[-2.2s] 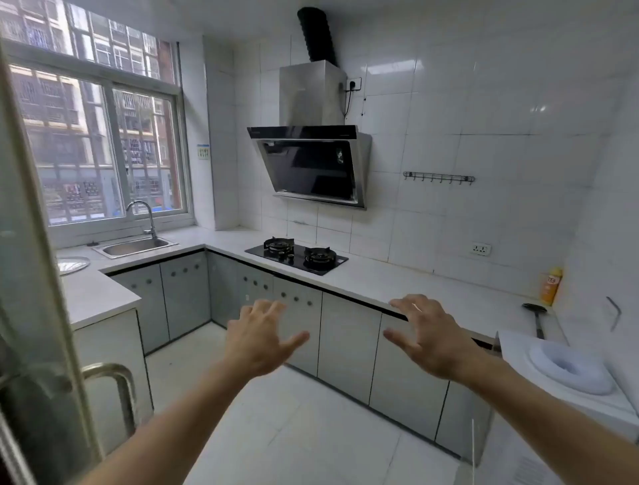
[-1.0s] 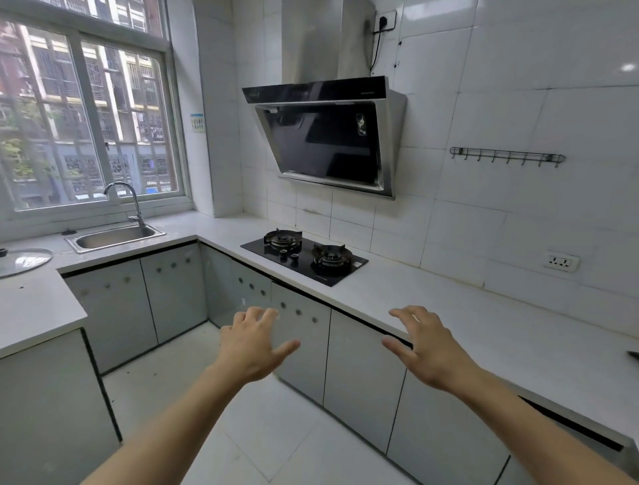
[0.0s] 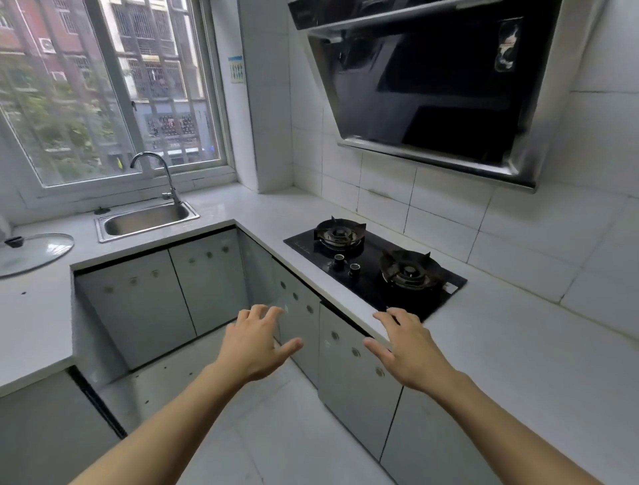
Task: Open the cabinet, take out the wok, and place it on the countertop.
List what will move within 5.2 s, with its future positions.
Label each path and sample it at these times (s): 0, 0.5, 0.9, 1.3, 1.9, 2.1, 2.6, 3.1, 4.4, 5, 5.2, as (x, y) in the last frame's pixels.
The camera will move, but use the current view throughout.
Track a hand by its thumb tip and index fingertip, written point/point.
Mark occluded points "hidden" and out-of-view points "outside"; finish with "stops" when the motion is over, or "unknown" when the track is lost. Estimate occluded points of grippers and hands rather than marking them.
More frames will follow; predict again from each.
gray cabinet door with three vents: (357, 383) (357, 383) (357, 383) (357, 383) (357, 383) (357, 383) (357, 383) (346, 376) (348, 427) (371, 454) (368, 451)
left hand: (303, 338)/(282, 305) (278, 280)/(270, 261) (285, 269)/(285, 254) (306, 262)/(306, 250) (306, 269)/(314, 260) (303, 271)/(312, 264) (302, 281)/(313, 273) (300, 280)/(313, 276) (323, 309)/(337, 304) (327, 315)/(344, 307) (329, 316)/(345, 308)
right hand: (362, 337)/(375, 311) (323, 289)/(336, 273) (316, 281)/(333, 273) (330, 274)/(343, 271) (328, 282)/(343, 284) (317, 281)/(334, 289) (336, 292)/(326, 303) (340, 308)/(328, 308) (290, 389)/(316, 381) (325, 426)/(362, 437) (322, 423)/(359, 434)

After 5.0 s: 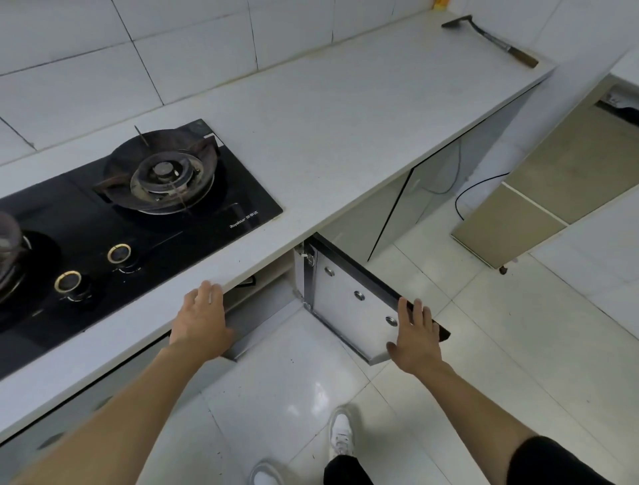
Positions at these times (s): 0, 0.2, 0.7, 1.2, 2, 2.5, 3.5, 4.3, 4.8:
gray cabinet door with three vents: (356, 303) (356, 304) (307, 316) stops
gray cabinet door with three vents: (95, 415) (95, 415) (95, 415) (95, 415) (102, 415) (104, 463) outside outside outside
left hand: (228, 326)/(219, 291) (231, 322)/(220, 291) (215, 340)/(190, 320) (102, 364)/(141, 360) (111, 378)/(146, 359) (167, 461)/(158, 476) outside outside outside
right hand: (387, 342)/(407, 297) (384, 346)/(405, 300) (300, 306)/(306, 276) (194, 322)/(186, 290) (203, 326)/(174, 296) (189, 372)/(156, 343) (141, 460)/(109, 434) (144, 398)/(100, 354) (141, 394)/(99, 357)

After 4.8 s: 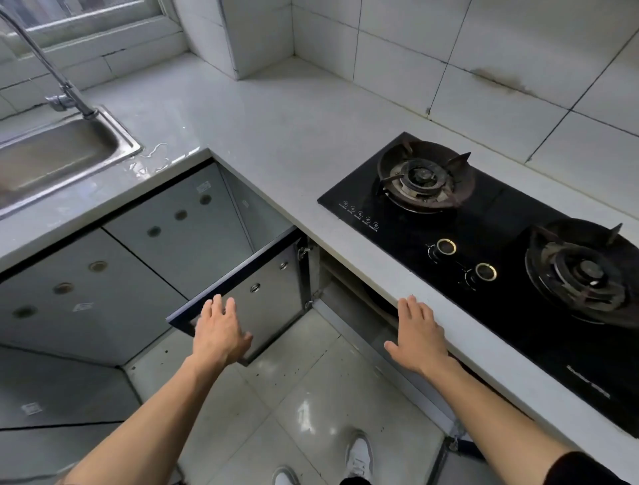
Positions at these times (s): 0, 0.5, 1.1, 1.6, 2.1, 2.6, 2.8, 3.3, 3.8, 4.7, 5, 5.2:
black wok with long handle: hidden (391, 301) (391, 301) (391, 301) (391, 313) (384, 323) (382, 323) (370, 342) (331, 400) (182, 456) (70, 378) (42, 328)
gray cabinet door with three vents: (255, 298) (275, 271) stops
left hand: (249, 329)/(231, 299) (307, 330)/(303, 306) (360, 336)/(362, 316) (376, 320)/(383, 301) (365, 323)/(369, 317) (358, 329)/(360, 331) (356, 330)/(357, 333) (336, 364)/(339, 363) (291, 435)/(294, 432) outside (44, 466)/(45, 468) (21, 415)/(21, 413)
right hand: (383, 338)/(402, 296) (397, 382)/(418, 360) (409, 373)/(426, 357) (434, 345)/(453, 331) (440, 361)/(445, 348) (441, 381)/(433, 359) (442, 381)/(433, 361) (446, 427)/(430, 393) outside/(428, 449) outside/(389, 458) (348, 419)/(285, 379) (314, 375)/(256, 336)

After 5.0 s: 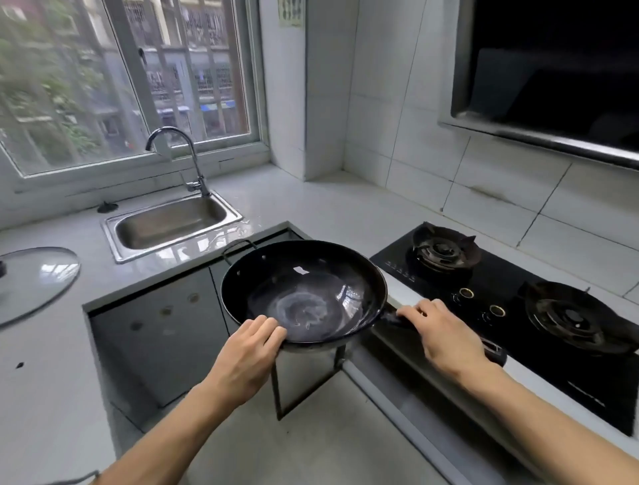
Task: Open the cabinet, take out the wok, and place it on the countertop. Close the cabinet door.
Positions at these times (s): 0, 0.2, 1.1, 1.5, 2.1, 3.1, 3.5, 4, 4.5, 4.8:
black wok with long handle: (305, 293) (292, 274) (320, 219) (322, 208) (338, 204) (342, 209) stops
left hand: (271, 347)/(276, 345) (261, 320)/(264, 317) (296, 235)/(300, 232) (295, 222)/(297, 216) (315, 211)/(317, 207) (315, 223)/(321, 221) (314, 228)/(320, 225) (309, 240)/(310, 233) (300, 283)/(300, 277) (299, 296)/(300, 288)
right hand: (430, 334)/(398, 310) (410, 314)/(380, 292) (394, 245)/(376, 228) (380, 237)/(368, 219) (391, 230)/(381, 215) (390, 241)/(380, 227) (386, 242)/(380, 229) (372, 239)/(374, 227) (356, 286)/(362, 270) (360, 302)/(366, 284)

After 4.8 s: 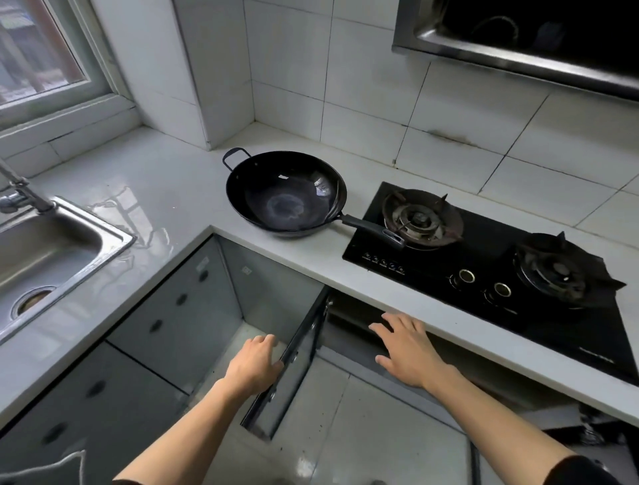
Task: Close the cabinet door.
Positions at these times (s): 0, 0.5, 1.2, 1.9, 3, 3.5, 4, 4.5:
gray cabinet door with three vents: (549, 455) (549, 455) (549, 455) (549, 455) (549, 455) (549, 455) outside outside
gray cabinet door with three vents: (291, 365) (291, 365) (356, 365) (370, 345) (372, 335) stops
left hand: (280, 360)/(274, 341) (283, 381)/(279, 381) (386, 392)/(397, 387) (425, 355)/(429, 349) (445, 341)/(448, 343) (489, 371)/(484, 356) (578, 425)/(564, 394) (580, 460)/(560, 427)
right hand: (375, 352)/(371, 317) (401, 366)/(400, 335) (475, 376)/(479, 348) (499, 372)/(508, 347) (508, 377)/(511, 347) (589, 437)/(599, 412) outside outside

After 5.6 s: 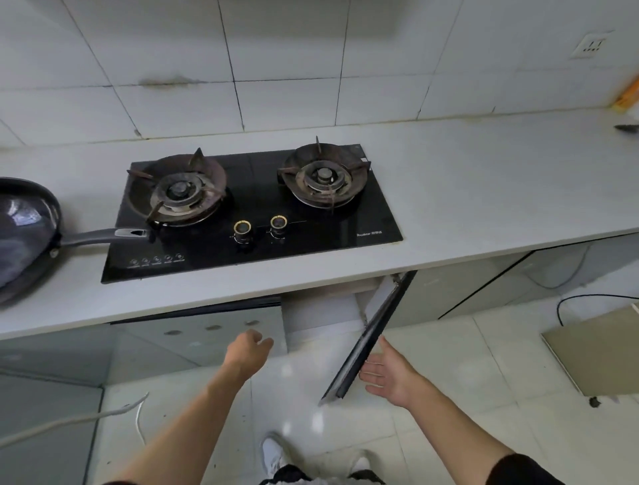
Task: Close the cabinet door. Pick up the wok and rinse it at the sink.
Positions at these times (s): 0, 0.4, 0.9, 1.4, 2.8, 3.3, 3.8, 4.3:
black wok with long handle: (18, 238) (18, 238) (18, 238) (18, 238) (18, 238) (18, 238) (18, 238) outside
gray cabinet door with three vents: (367, 338) (342, 322) (337, 307) (329, 302) (317, 308) (317, 308) (317, 308) hidden
gray cabinet door with three vents: (205, 335) (205, 335) (207, 330) (211, 331) (219, 330) stops
left hand: (268, 341)/(260, 356) (240, 325)/(246, 328) (242, 301)/(246, 307) (242, 315)/(245, 310) (223, 268)/(216, 272) (183, 222)/(176, 206) (8, 280)/outside outside
right hand: (377, 334)/(362, 362) (350, 308)/(332, 331) (341, 290)/(322, 313) (341, 284)/(319, 305) (276, 231)/(275, 250) (245, 205)/(253, 186) (119, 222)/(114, 195) outside

